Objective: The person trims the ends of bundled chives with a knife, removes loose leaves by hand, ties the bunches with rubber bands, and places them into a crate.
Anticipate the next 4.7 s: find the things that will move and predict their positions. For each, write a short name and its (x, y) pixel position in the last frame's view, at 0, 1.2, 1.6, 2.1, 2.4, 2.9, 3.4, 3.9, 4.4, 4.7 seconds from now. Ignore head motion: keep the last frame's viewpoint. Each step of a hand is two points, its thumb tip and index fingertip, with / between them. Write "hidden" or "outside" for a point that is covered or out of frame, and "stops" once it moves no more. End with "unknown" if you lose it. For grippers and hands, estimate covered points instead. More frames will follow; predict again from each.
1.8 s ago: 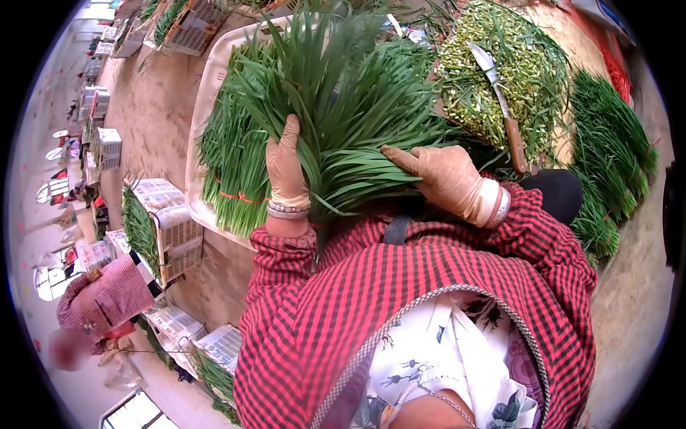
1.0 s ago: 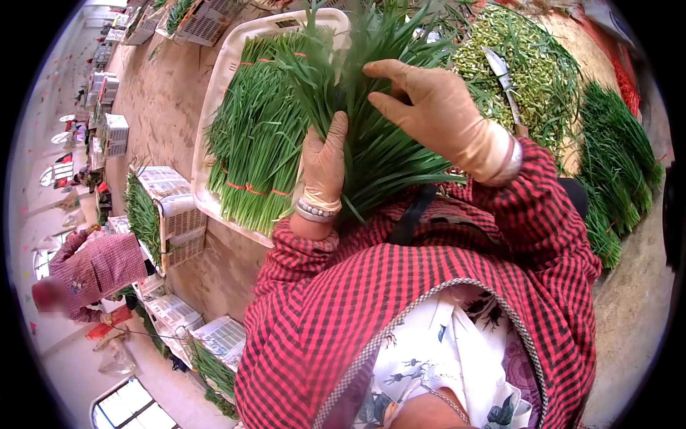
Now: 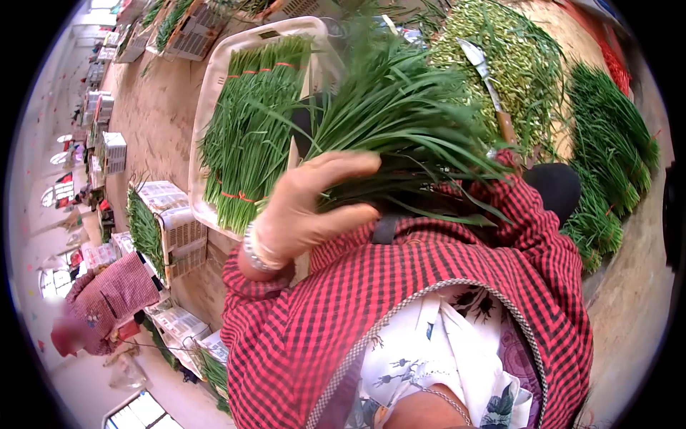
chive bunch tied with a red band: (381, 129) (344, 150) (337, 135) (340, 151) (326, 153) (323, 135) (292, 109) (240, 109) (251, 105) (236, 44)
left hand: (360, 196)/(357, 165) (311, 109)/(313, 102) (315, 111)/(315, 98) (308, 108)/(319, 101) (257, 126)/(282, 130) (228, 165)/(238, 153) (271, 92)/(281, 71) (198, 112)/(226, 79) (215, 117)/(225, 97) (208, 169)/(207, 172)
right hand: (406, 113)/(395, 105) (378, 190)/(363, 167) (367, 187)/(340, 146) (368, 191)/(350, 149) (351, 201)/(315, 179) (336, 159)/(336, 113) (307, 115)/(283, 90) (378, 75)/(380, 56) (247, 119)/(243, 74) (258, 55)/(213, 33)

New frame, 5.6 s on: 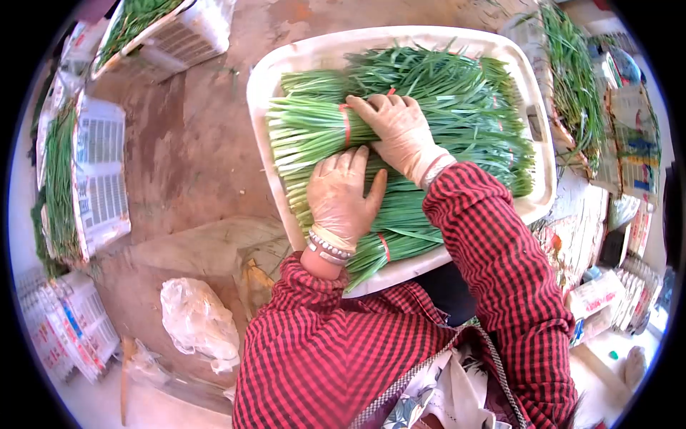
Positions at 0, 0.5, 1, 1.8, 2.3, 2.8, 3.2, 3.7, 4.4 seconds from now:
chive bunch tied with a red band: (391, 118) (398, 117) (417, 111) hidden hidden hidden hidden (441, 100) (441, 100)
chive bunch tied with a red band: hidden hidden hidden (430, 372) (430, 372) (436, 372) (472, 390) (540, 347) (503, 278)
left hand: (382, 174)/(365, 150) (403, 151)/(402, 126) (333, 109)/(321, 102) (518, 232)/(520, 210) (504, 283)/(488, 264) (505, 297)/(488, 291) (512, 282)/(511, 267) (579, 352)/(579, 338) (495, 312)/(524, 296)
right hand: (374, 132)/(353, 97) (382, 132)/(382, 92) (406, 137)/(415, 97) (409, 376)/(404, 376) (416, 380)/(410, 379) (443, 374)/(433, 380) (468, 399)/(473, 395) (505, 368)/(509, 357) (496, 347)/(494, 344)

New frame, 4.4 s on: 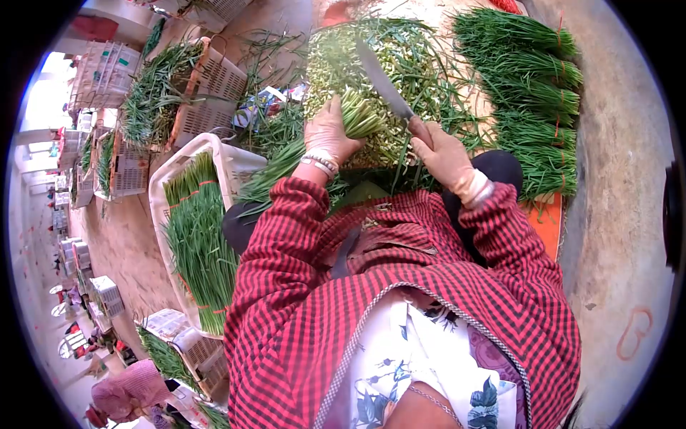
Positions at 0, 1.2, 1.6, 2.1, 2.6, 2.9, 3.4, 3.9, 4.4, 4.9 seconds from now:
chive bunch tied with a red band: (305, 150) (313, 148) (319, 134) (350, 136) (262, 169) (260, 169) (261, 170) (257, 173) (269, 156) (270, 160)
knife with a wooden handle: (397, 102) (363, 102) (367, 103) (367, 113) stops
left hand: (362, 143)/(335, 96) (365, 135)/(347, 113) (375, 172)/(387, 129) (324, 158)/(345, 151) (225, 167)/(239, 145) (226, 169)/(238, 150) (231, 171)/(246, 154) (229, 174)/(240, 158) (251, 153)/(261, 142) (257, 156)/(252, 151)
right hand: (412, 141)/(419, 137) (381, 137)/(391, 127) (394, 99)/(383, 121) (368, 163)/(357, 151) (367, 194)/(364, 184) (329, 215)/(322, 211) (318, 215)/(310, 200) (347, 236)/(348, 229) (314, 222)/(318, 212) (338, 215)/(340, 210)

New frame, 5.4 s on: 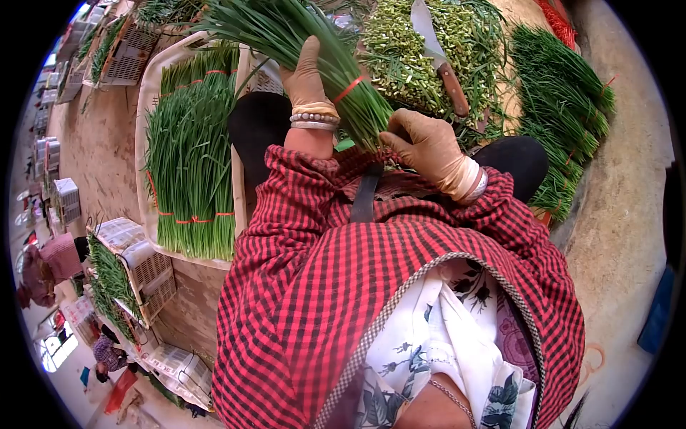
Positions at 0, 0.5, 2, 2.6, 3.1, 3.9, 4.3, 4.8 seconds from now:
chive bunch tied with a red band: (319, 59) (267, 68) (304, 58) (295, 43) (364, 68) (383, 60) (366, 36) (392, 59)
left hand: (314, 41)/(304, 38) (251, 47)/(243, 51) (302, 47)/(284, 42) (294, 41)/(299, 35) (326, 42)/(346, 33) (345, 40)/(359, 36) (334, 6)/(345, 2) (357, 57)/(379, 67)
right hand: (384, 138)/(395, 131) (461, 166)/(465, 161) (363, 118)/(368, 123) (403, 96)/(420, 64) (425, 23)/(426, 19) (423, 14)/(430, 5) (393, 86)/(407, 55) (414, 86)/(394, 77)

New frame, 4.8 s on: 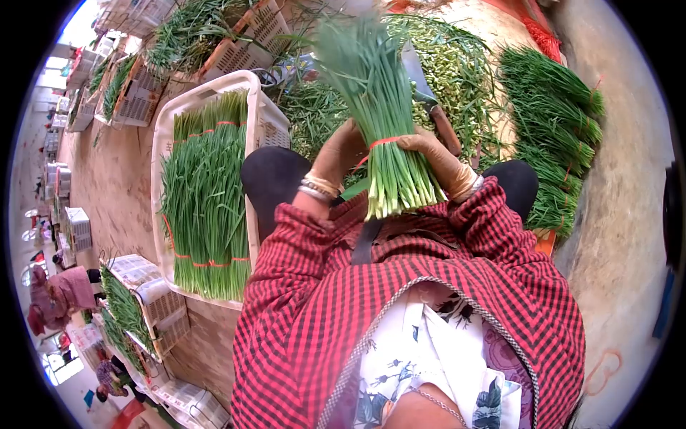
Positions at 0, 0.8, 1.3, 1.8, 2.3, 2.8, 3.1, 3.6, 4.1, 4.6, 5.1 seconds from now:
chive bunch tied with a red band: (381, 113) (348, 131) (335, 124) (342, 124) (338, 128) (337, 132) (330, 137) (323, 134) (324, 137) (328, 133) (323, 131)
left hand: (350, 113)/(371, 120) (324, 109)/(350, 105) (312, 105)/(337, 102) (320, 110)/(344, 108) (312, 113)/(332, 109) (308, 117)/(336, 110) (291, 112)/(319, 101) (294, 115)/(317, 105) (286, 115)/(311, 103) (296, 118)/(316, 107) (289, 114)/(313, 101)
right hand: (400, 138)/(384, 130) (353, 107)/(359, 98) (378, 105)/(371, 88) (337, 123)/(340, 118) (331, 138)/(324, 112) (336, 142)/(341, 140) (363, 102)/(360, 102) (347, 156)/(353, 144) (379, 89)/(379, 93) (339, 128)/(350, 125) (354, 97)/(357, 105)

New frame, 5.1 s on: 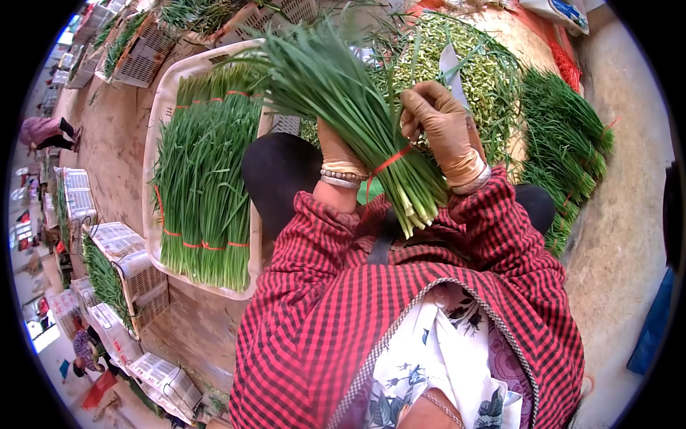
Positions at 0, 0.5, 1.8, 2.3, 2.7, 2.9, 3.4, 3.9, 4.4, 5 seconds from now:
chive bunch tied with a red band: (359, 120) (363, 100) (407, 115) (410, 116) (406, 116) (409, 115) (330, 114) (329, 138) (404, 92) (383, 103)
left hand: (325, 94)/(354, 86) (353, 101)/(358, 90) (346, 68)/(313, 44) (395, 78)/(381, 72) (286, 43)/(287, 52) (243, 82)/(253, 88) (314, 97)/(351, 74) (272, 110)/(299, 82) (397, 137)/(394, 115) (380, 109)/(391, 99)
right hand: (405, 93)/(405, 101) (365, 103)/(387, 62) (417, 77)/(420, 70) (416, 80)/(418, 72) (418, 80)/(421, 74) (428, 79)/(428, 76) (359, 159)/(361, 61) (415, 186)/(407, 131) (416, 166)/(429, 117) (400, 78)/(398, 48)

